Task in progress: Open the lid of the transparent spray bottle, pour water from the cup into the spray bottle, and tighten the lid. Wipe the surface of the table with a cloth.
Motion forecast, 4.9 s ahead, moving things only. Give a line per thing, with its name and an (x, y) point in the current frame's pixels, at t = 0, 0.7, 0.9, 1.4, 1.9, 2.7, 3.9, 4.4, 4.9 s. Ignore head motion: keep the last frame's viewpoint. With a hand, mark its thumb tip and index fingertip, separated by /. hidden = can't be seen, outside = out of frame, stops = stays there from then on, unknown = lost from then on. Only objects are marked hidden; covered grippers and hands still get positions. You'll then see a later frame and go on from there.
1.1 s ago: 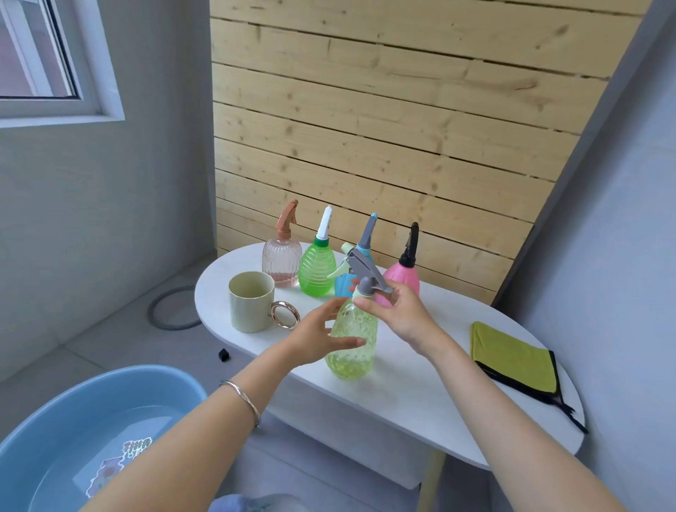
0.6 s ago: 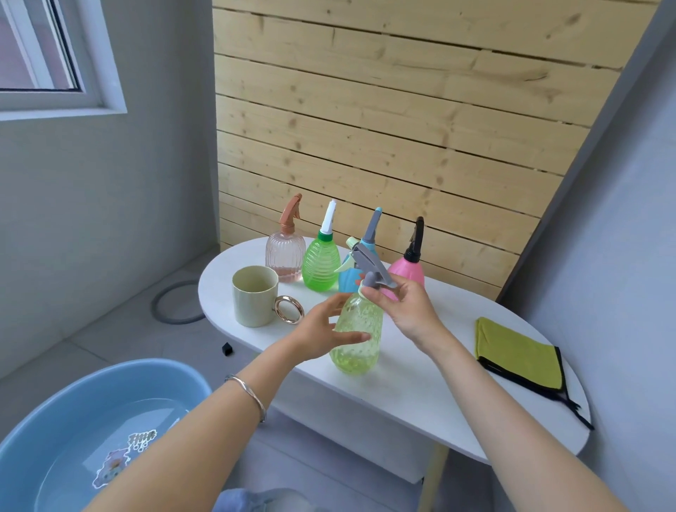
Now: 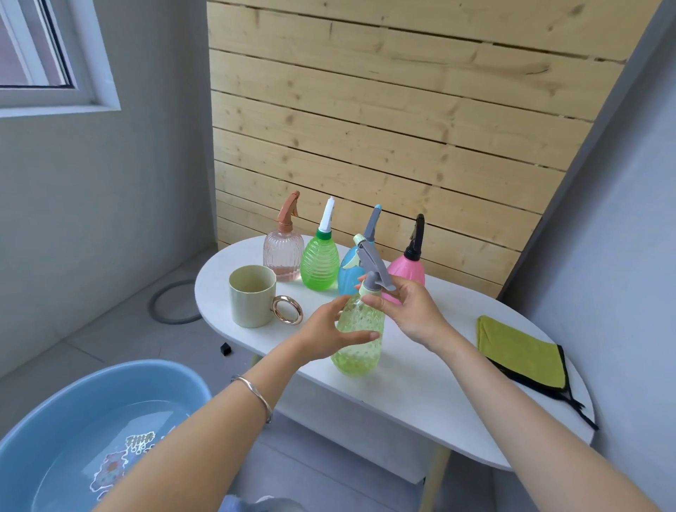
transparent yellow-green spray bottle: (359, 328) (400, 318) (451, 291) (449, 292) stops
pale green mug with gold handle: (254, 296) (254, 296) (254, 296) (254, 296) (254, 296) (254, 296) (176, 286) (148, 288) (140, 274)
yellow-green cloth with black trim: (523, 356) (523, 356) (523, 356) (523, 356) (523, 356) (438, 395) (306, 331) (224, 287) (221, 278)
left hand: (376, 332)/(362, 296) (397, 318)/(384, 288) (399, 278)/(395, 258) (400, 290)/(396, 258) (403, 296)/(394, 264) (366, 343)/(362, 326) (205, 294)/(209, 304) (165, 295)/(171, 309) (156, 281)/(163, 294)
right hand: (363, 297)/(363, 279) (402, 282)/(414, 270) (452, 245)/(465, 237) (450, 254)/(460, 247) (455, 274)/(475, 257) (402, 376)/(407, 352) (285, 329)/(300, 305) (213, 290)/(223, 270) (206, 286)/(217, 267)

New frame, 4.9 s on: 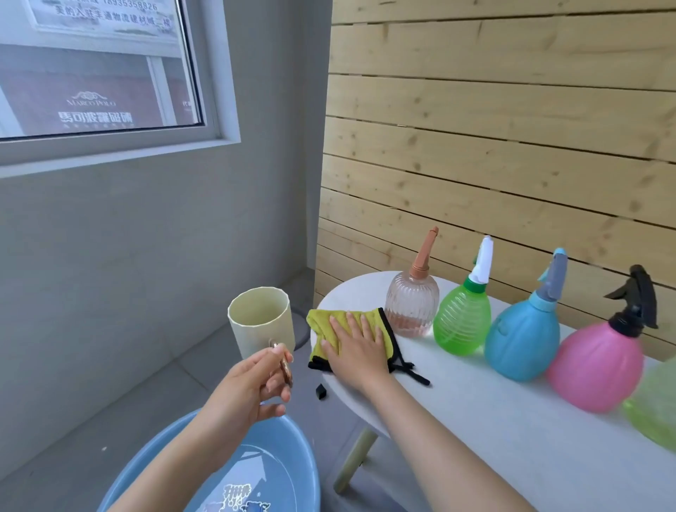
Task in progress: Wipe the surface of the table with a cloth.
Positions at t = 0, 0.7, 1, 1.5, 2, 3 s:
pale green mug with gold handle: (262, 324) (351, 327) (360, 337) stops
yellow-green cloth with black trim: (352, 338) (469, 412) (495, 435) (503, 450) outside outside
left hand: (286, 344)/(294, 363) (384, 352)/(391, 366) (402, 359)/(411, 375) (488, 415)/(479, 381) outside/(576, 466) outside
right hand: (324, 338)/(334, 312) (431, 419)/(428, 364) (457, 442)/(451, 378) (492, 422)/(488, 384) outside outside

